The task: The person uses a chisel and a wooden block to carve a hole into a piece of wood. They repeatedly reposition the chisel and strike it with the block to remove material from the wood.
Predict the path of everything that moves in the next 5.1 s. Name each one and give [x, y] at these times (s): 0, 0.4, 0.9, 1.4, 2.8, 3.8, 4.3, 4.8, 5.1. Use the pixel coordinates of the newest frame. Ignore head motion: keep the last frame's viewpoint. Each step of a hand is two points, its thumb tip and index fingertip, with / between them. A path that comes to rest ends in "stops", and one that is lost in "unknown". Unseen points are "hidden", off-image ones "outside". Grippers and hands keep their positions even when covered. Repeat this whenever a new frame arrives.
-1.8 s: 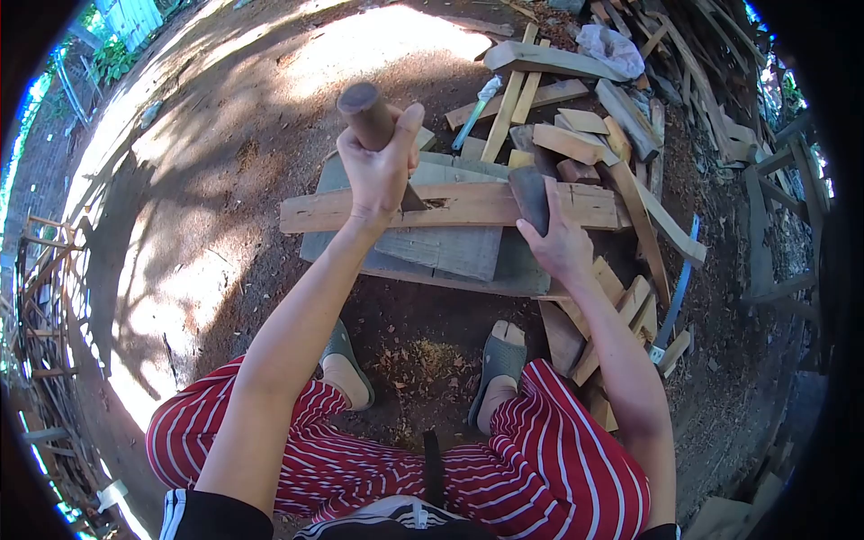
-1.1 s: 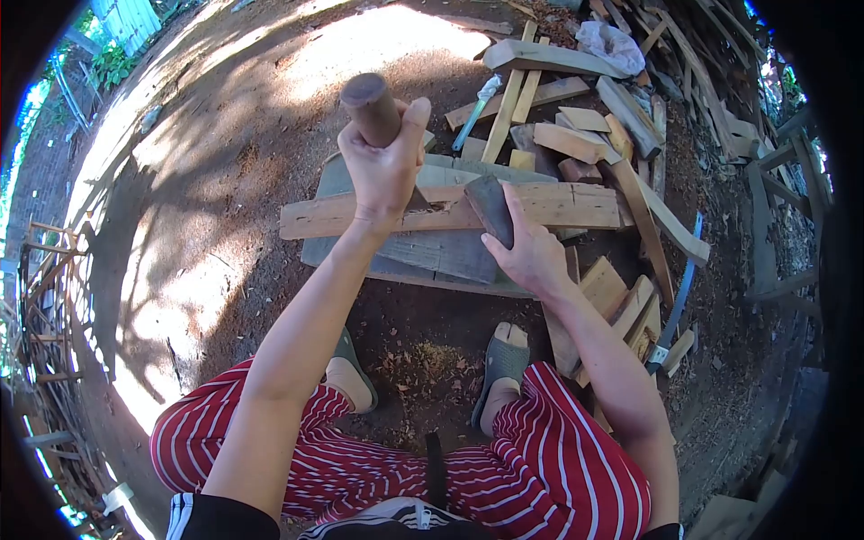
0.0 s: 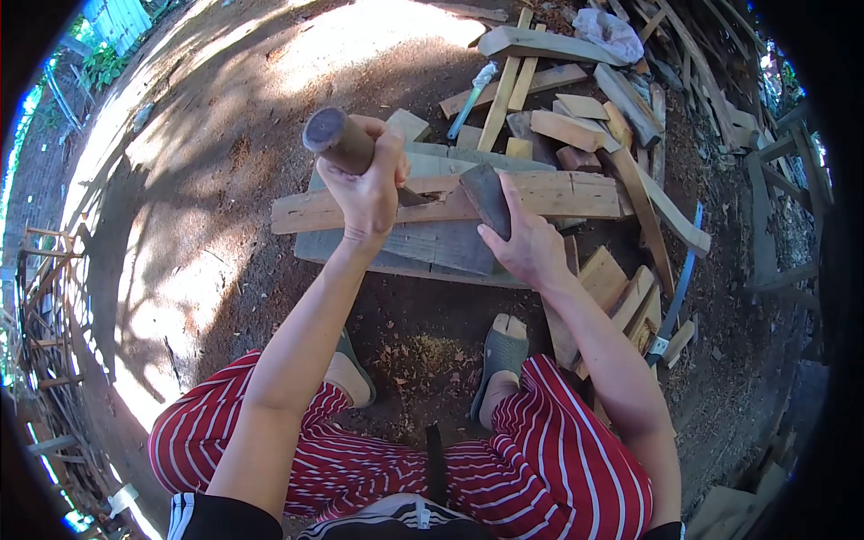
wood-handled chisel: [351, 153] [356, 149] [362, 145] [364, 153] [390, 167] [397, 107] [420, 269] [408, 253] [340, 131]
dark wooden striking block: [487, 200] [488, 199] [488, 200] [487, 199] [372, 152] [488, 201] stops
left hand: [394, 129]/[387, 137] [400, 128]/[393, 136] [405, 127]/[400, 134] [410, 130]/[402, 140] [426, 167]/[414, 167] [431, 104]/[420, 114] [449, 224]/[441, 231] [444, 217]/[425, 224] [352, 74]/[347, 107]
right hand: [486, 232]/[508, 173] [485, 231]/[508, 172] [486, 232]/[507, 173] [487, 232]/[508, 173] [395, 286]/outside [489, 234]/[506, 170] stops

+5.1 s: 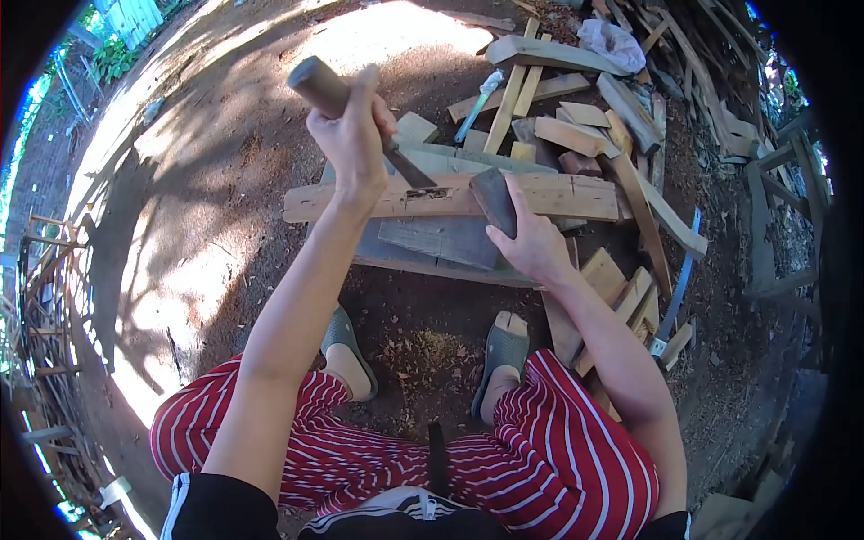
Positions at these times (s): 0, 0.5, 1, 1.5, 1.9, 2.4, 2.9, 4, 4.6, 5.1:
wood-handled chisel: [362, 124] [377, 116] [383, 107] [382, 100] [416, 131] [445, 191] [439, 193] [328, 177] [355, 123] [376, 113]
dark wooden striking block: [495, 202] [495, 202] [495, 202] [495, 202] [495, 204] [609, 16] [445, 208] [495, 200] stops
left hand: [375, 73]/[369, 103] [411, 85]/[404, 107] [417, 82]/[411, 101] [418, 78]/[410, 103] [456, 124]/[443, 140] [469, 182]/[449, 184] [481, 198]/[459, 191] [294, 138]/[292, 149] [364, 81]/[363, 101] [410, 87]/[403, 105]
right hand: [494, 231]/[514, 173] [493, 232]/[514, 175] [494, 232]/[514, 175] [493, 232]/[513, 175] [492, 232]/[512, 174] [490, 196]/outside [469, 271]/[480, 105] [492, 228]/[513, 169] stops

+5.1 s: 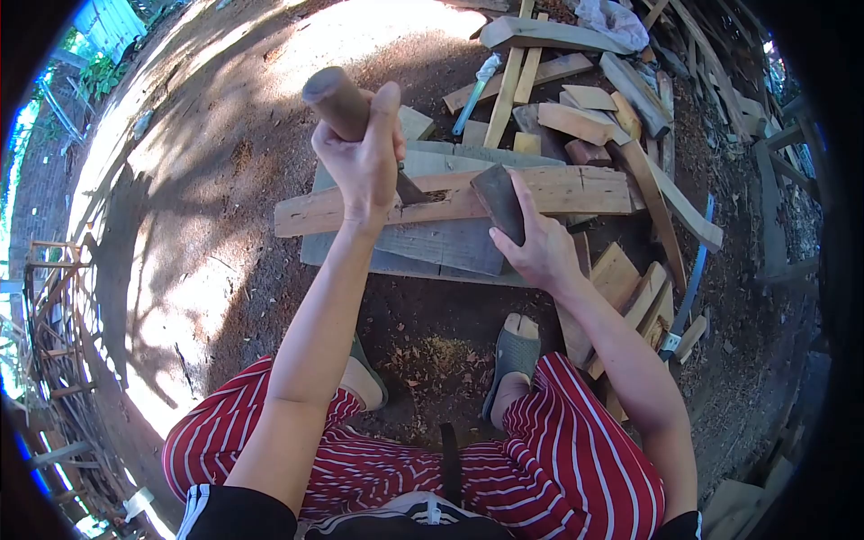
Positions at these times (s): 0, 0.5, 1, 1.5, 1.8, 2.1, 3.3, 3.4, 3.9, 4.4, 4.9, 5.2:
wood-handled chisel: [354, 124] [365, 121] [442, 158] [425, 168] [428, 154] [415, 153] [314, 166] [322, 161] [336, 149] [371, 123] [399, 131] [405, 146]
dark wooden striking block: [499, 202] [500, 203] [502, 203] [501, 199] outside [386, 2] [500, 201] [500, 202] [500, 202] [499, 203] [584, 6] [440, 4]
left hand: [390, 90]/[384, 111] [402, 99]/[394, 117] [463, 149]/[448, 150] [461, 170]/[443, 163] [460, 156]/[441, 146] [445, 152]/[434, 142] [303, 124]/[304, 146] [324, 121]/[323, 143] [378, 112]/[369, 131] [408, 101]/[401, 121] [438, 122]/[421, 123] [449, 139]/[423, 134]

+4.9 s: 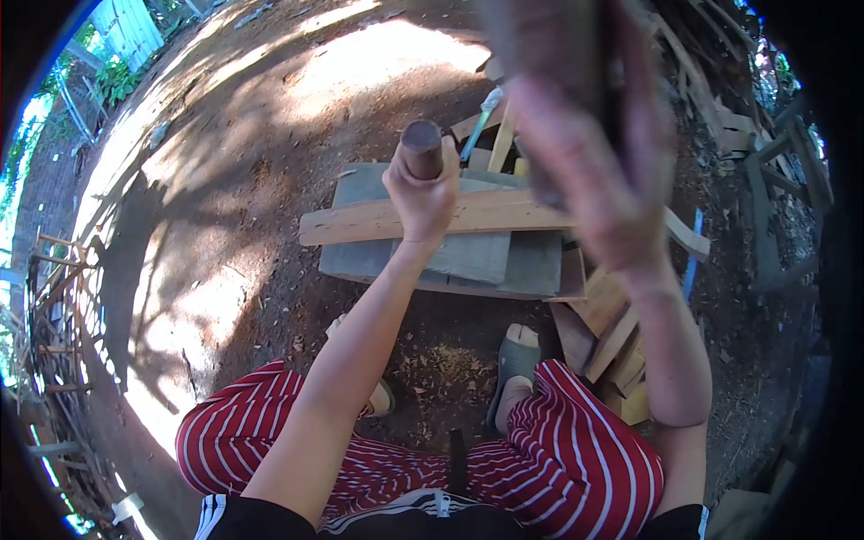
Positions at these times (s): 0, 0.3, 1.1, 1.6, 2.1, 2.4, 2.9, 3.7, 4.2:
wood-handled chisel: [423, 151] [427, 164] [441, 264] [453, 297] [380, 150] [409, 118] [395, 132] [393, 128] [442, 212]
dark wooden striking block: [553, 67] [488, 85] [514, 212] [505, 217] [505, 217] [505, 219] [504, 219] [504, 219] [530, 144]
left hand: [454, 145]/[440, 145] [463, 159]/[442, 155] [467, 224]/[453, 236] [489, 274]/[473, 276] [399, 109]/[396, 136] [434, 100]/[428, 118] [427, 104]/[422, 125] [424, 108]/[415, 126] [472, 192]/[458, 203]
right hand: [500, 129]/[526, 13] [439, 171]/outside [507, 234]/[529, 175] [505, 247]/[521, 190] [506, 246]/[520, 190] [505, 247]/[520, 192] [506, 247]/[520, 192] [505, 248]/[520, 192] [522, 180]/[553, 112]

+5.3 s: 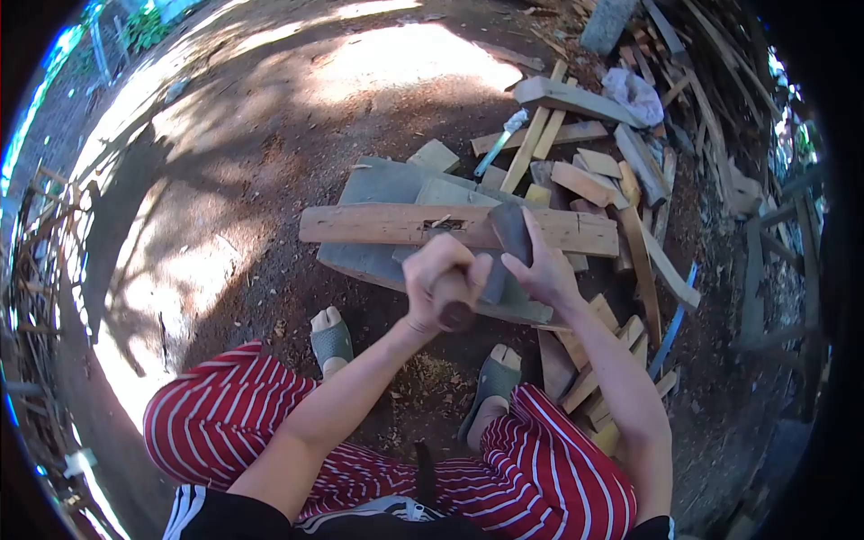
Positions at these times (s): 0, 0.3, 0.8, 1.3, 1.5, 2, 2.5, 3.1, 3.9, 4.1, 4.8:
wood-handled chisel: [451, 294] [385, 157] [402, 151] [438, 136] [445, 146] [485, 132] [481, 130] [493, 149] [498, 149] [491, 148] [489, 155]
dark wooden striking block: [512, 235] [511, 234] [512, 233] [512, 233] [512, 233] [512, 233] [512, 233] [512, 233] [513, 233] [513, 234] [611, 59]
left hand: [482, 256]/[467, 265] [407, 121]/[398, 135] [410, 109]/[405, 126] [444, 82]/[447, 100] [457, 82]/[458, 103] [526, 113]/[503, 147] [522, 133]/[501, 146] [524, 111]/[509, 137] [530, 88]/[518, 116] [525, 86]/[511, 112] [530, 94]/[510, 111]
right hand: [508, 260]/[531, 207] [507, 260]/[530, 209] [507, 260]/[529, 210] [507, 260]/[529, 210] [507, 260]/[529, 210] [507, 259]/[530, 211] [508, 258]/[529, 210] [507, 260]/[529, 212] [507, 260]/[529, 211] [507, 260]/[529, 211] [584, 52]/[597, 22]

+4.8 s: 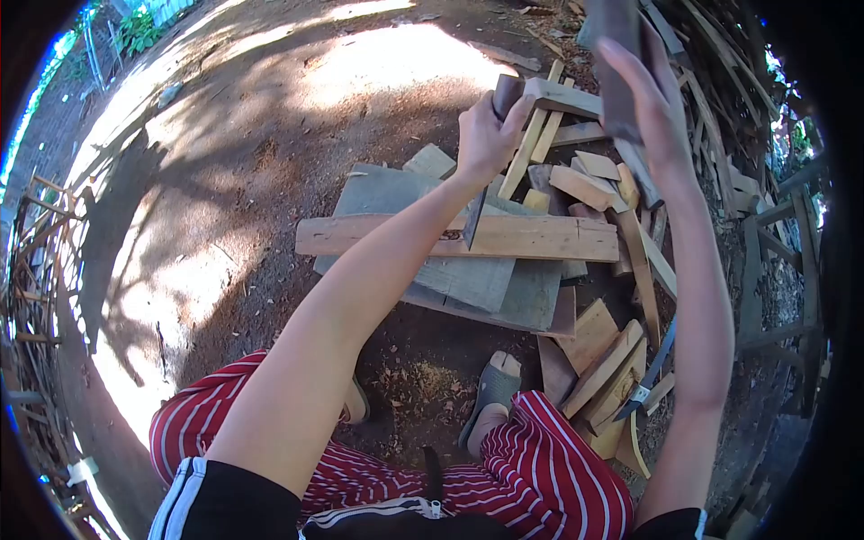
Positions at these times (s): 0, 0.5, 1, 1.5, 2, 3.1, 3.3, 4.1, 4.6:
wood-handled chisel: [489, 165] [490, 167] [395, 165] [400, 179] [450, 181] [441, 181] [416, 161] [431, 144] [433, 146]
dark wooden striking block: [617, 67] [615, 97] [518, 245] [519, 247] [518, 246] [475, 118] [545, 156] [535, 232] [535, 231]
long wooden plank with a carved slot: [459, 236] [459, 236] [468, 236] [478, 239] [478, 239] [478, 239] [479, 239] [469, 228] [466, 229]
left hand: [531, 102]/[510, 118] [530, 107]/[510, 115] [388, 102]/[386, 117] [384, 103]/[374, 124] [492, 169]/[454, 155] [473, 170]/[436, 153] [449, 138]/[416, 121] [447, 97]/[431, 89] [443, 99]/[425, 87]
right hand: [591, 61]/[602, 28] [592, 92]/[597, 60] [515, 271]/[535, 220] [513, 273]/[537, 223] [513, 275]/[536, 223] [470, 181]/[488, 78] [526, 184]/[552, 114] [528, 255]/[554, 208] [527, 256]/[554, 211]

